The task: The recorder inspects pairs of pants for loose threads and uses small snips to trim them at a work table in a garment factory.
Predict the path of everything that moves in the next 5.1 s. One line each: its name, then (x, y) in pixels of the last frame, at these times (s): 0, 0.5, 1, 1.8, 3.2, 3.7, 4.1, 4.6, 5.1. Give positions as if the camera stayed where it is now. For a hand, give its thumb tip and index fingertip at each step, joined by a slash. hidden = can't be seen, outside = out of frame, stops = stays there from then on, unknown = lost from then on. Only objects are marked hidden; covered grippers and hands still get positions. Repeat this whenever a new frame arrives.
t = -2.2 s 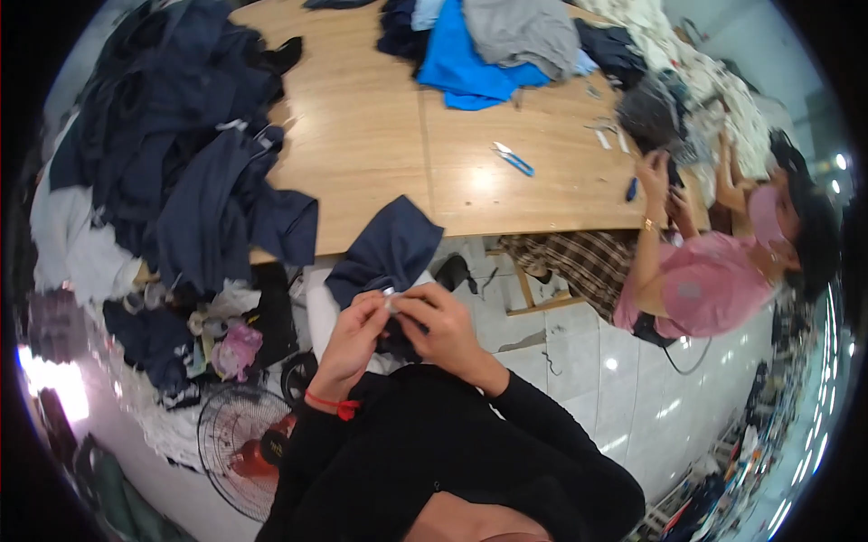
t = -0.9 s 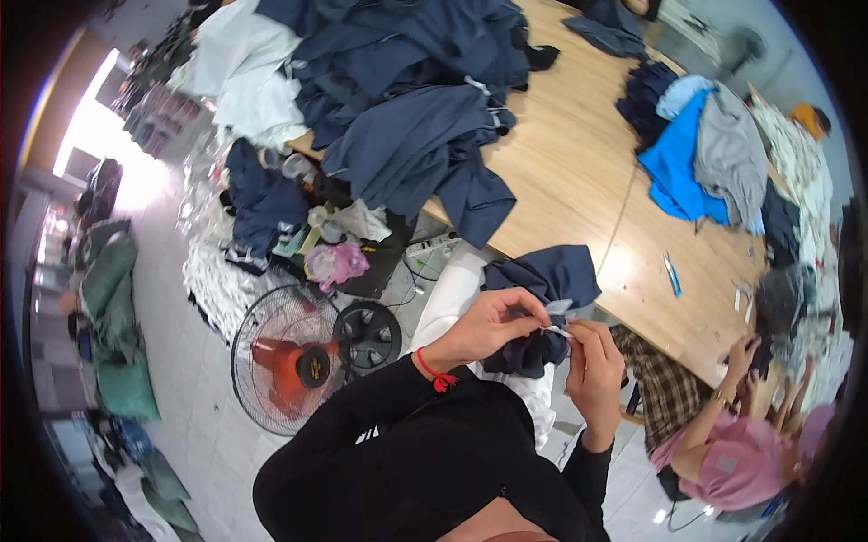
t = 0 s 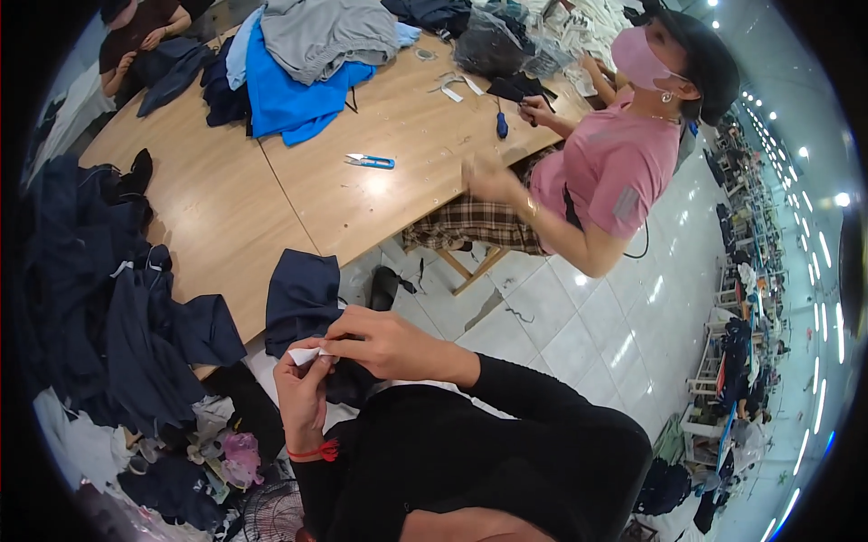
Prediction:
navy pants with white label: (304, 301) (299, 307) (300, 307) (299, 312) (270, 325) (269, 334) (262, 333) (270, 332) (153, 386)
left hand: (329, 356)/(321, 343) (333, 361)/(324, 355) (311, 357)/(305, 355) (337, 375)/(331, 368) (307, 368)/(311, 363) (315, 368)/(307, 360) (316, 365)/(305, 358) (323, 364)/(283, 342) (142, 402)/(109, 370)
right hand: (349, 357)/(326, 347) (347, 363)/(334, 355) (351, 362)/(341, 352) (342, 367)/(336, 361) (332, 358)/(320, 354) (321, 354)/(314, 350) (322, 348)/(319, 345) (324, 325)/(320, 322) (355, 304)/(345, 275)

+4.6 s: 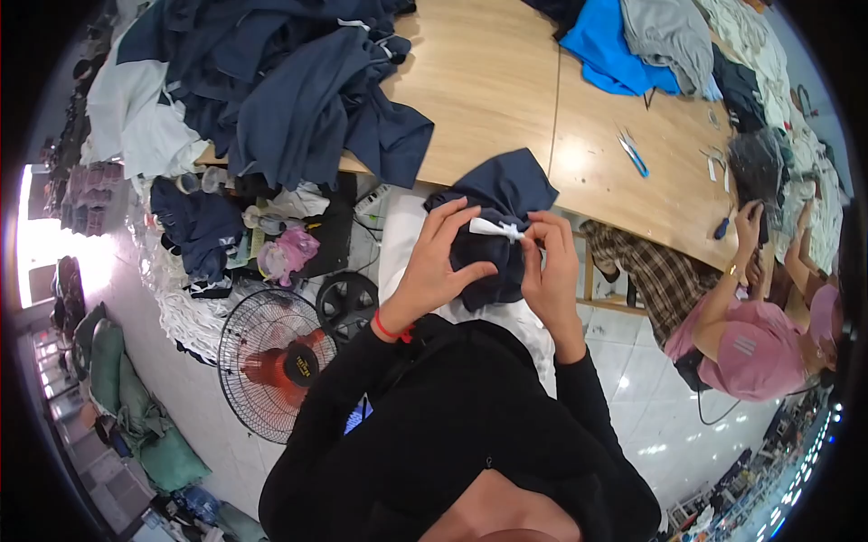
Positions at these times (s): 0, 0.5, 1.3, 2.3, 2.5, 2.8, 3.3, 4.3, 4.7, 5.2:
navy pants with white label: (496, 203) (381, 134) (306, 98) (321, 106) (321, 106) (321, 106) hidden hidden hidden hidden
left hand: (490, 264)/(479, 216) (294, 136)/(294, 78) (347, 68)/(327, 48) (477, 180)/(476, 145) (476, 185)/(478, 150) (464, 198)/(487, 148) (472, 203)/(501, 163) (454, 194)/(474, 163) (469, 198)/(495, 162) (494, 174)/(501, 161)
right hand: (529, 240)/(531, 236) (559, 248)/(573, 221) (533, 184)/(554, 158) (573, 241)/(576, 231) (578, 338)/(579, 335) (576, 320)/(577, 319) (602, 194)/(629, 182) (599, 192)/(624, 175) (609, 178)/(643, 169) (611, 169)/(636, 164)

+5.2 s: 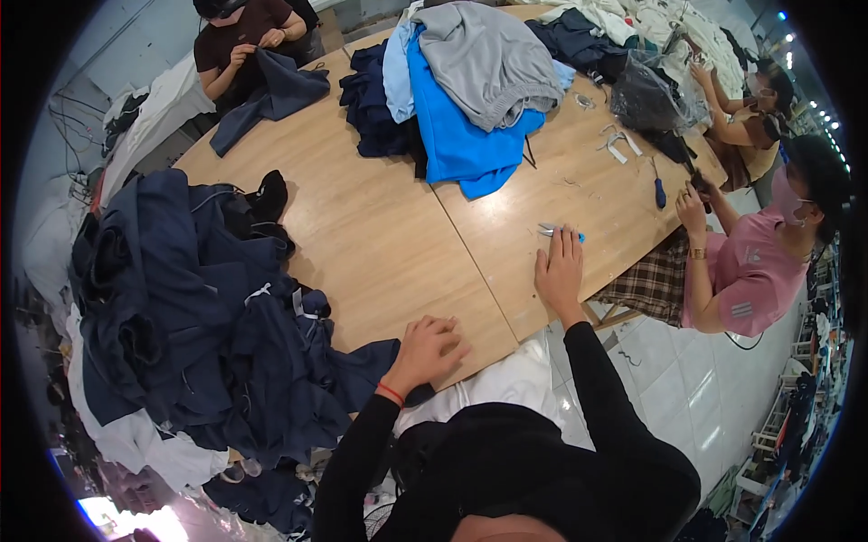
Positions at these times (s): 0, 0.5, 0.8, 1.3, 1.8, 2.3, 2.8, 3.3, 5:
gray shorts with drawstring: (486, 61) (486, 61) (485, 62) (498, 161) (462, 294) (449, 298) (402, 266) (407, 271) (401, 298)
blue thread snips: (562, 233) (562, 233) (562, 233) (548, 252) (567, 252) (566, 204) (555, 245) (506, 304) (484, 323)
left hand: (464, 353)/(460, 334) (504, 199)/(484, 163) (487, 136)/(472, 106) (401, 258)/(386, 255) (387, 342)/(354, 331) (347, 347)/(344, 338) (371, 361)/(356, 351) (417, 360)/(415, 352) (362, 319)/(365, 302)
right hand: (544, 253)/(560, 230) (540, 254)/(553, 226) (536, 255)/(550, 226) (551, 261)/(554, 255) (553, 243)/(559, 239) (537, 208)/(545, 201) (536, 244)/(536, 246) (492, 306)/(491, 301) (470, 316)/(454, 309)

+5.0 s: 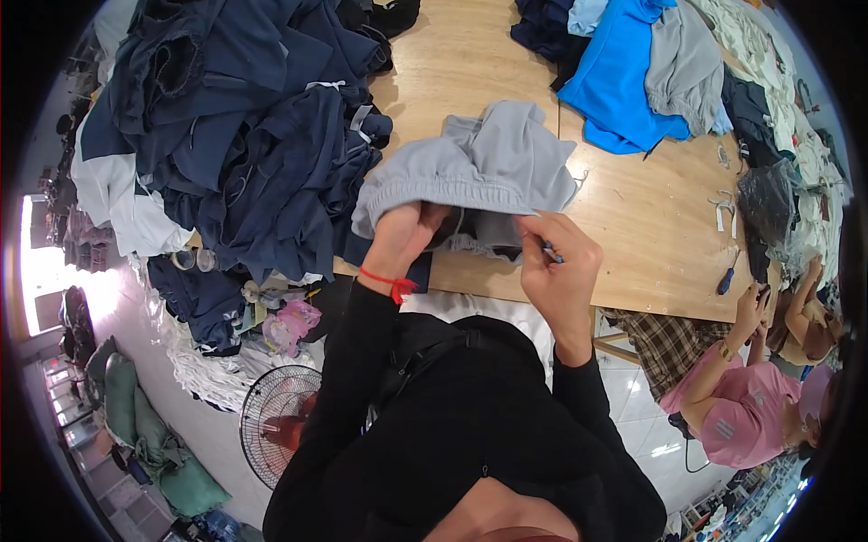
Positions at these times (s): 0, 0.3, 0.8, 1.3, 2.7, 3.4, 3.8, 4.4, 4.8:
gray shorts with drawstring: (475, 173) (478, 173) (482, 180) (482, 176) (499, 200) (497, 195) (488, 203) (496, 196) (483, 212)
blue thread snips: (552, 252) (556, 241) (608, 274) (587, 255) (599, 249) (607, 254) (617, 241) hidden hidden
left hand: (417, 171)/(430, 157) (442, 212)/(451, 198) (415, 219)/(408, 209) (451, 231)/(451, 218) (480, 183)/(466, 208) (438, 192)/(452, 180) (420, 230)/(413, 201) (379, 227)/(372, 219) (364, 241)/(333, 246)
right hand: (535, 238)/(528, 218) (545, 235)/(538, 214) (602, 263)/(605, 257) (569, 236)/(583, 222) (571, 239)/(566, 245) (580, 239)/(575, 237) (600, 247)/(621, 230) (606, 236)/(623, 247) (646, 240)/(668, 263)

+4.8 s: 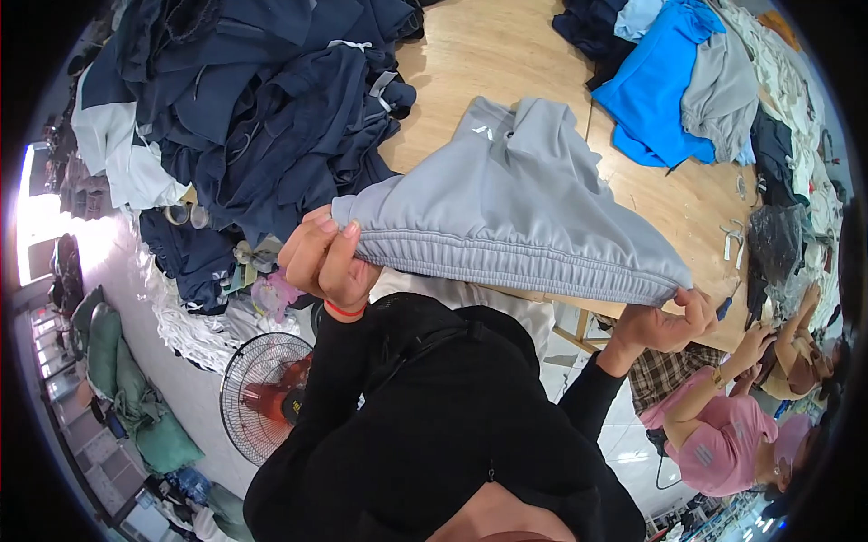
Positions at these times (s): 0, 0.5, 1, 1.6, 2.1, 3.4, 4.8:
gray shorts with drawstring: (515, 210) (522, 211) (529, 204) (529, 174) (528, 195) (515, 199) (499, 215)
left hand: (379, 222)/(345, 225) (389, 249)/(320, 251) (350, 189)/(287, 194) (386, 184)/(408, 145) (401, 225)/(407, 197) (411, 176)/(409, 161) (349, 168)/(338, 203)
right hand: (666, 264)/(683, 292) (688, 259)/(706, 286) (681, 277)/(700, 305) (622, 250)/(646, 216) (630, 272)/(638, 264) (635, 233)/(635, 232) (651, 260)/(650, 248)

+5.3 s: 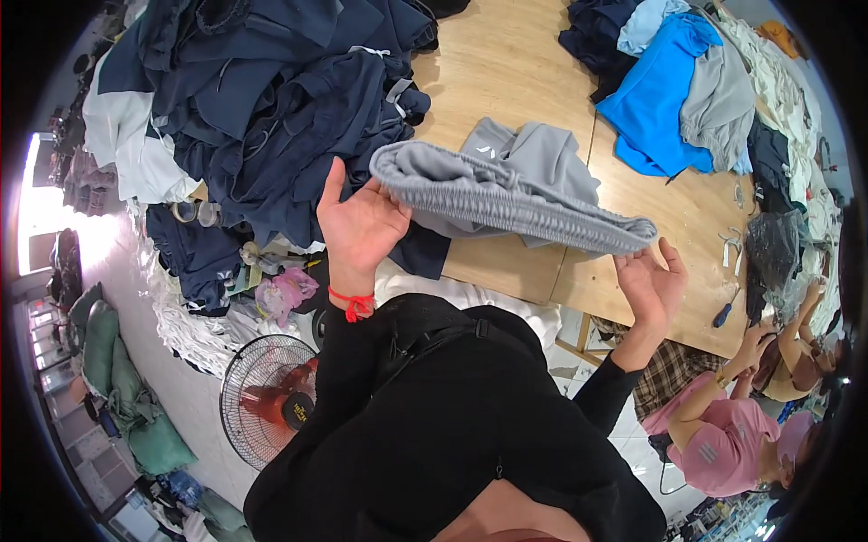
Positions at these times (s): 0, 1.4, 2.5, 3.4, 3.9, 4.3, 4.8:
gray shorts with drawstring: (513, 187) (528, 186) (531, 182) (525, 194) (569, 230) (587, 250) (578, 234)
left hand: (336, 161)/(388, 159) (409, 179)/(421, 176) (510, 250)/(509, 223) (523, 249)/(525, 221) (510, 242)/(515, 213) (496, 219)/(495, 198) (472, 209)/(464, 192)
right hand: (659, 241)/(651, 228) (482, 194)/(484, 185) (521, 246)/(517, 223) (569, 254)/(598, 195) (660, 278)/(653, 243) (699, 276)/(693, 255) (701, 259)/(694, 238)

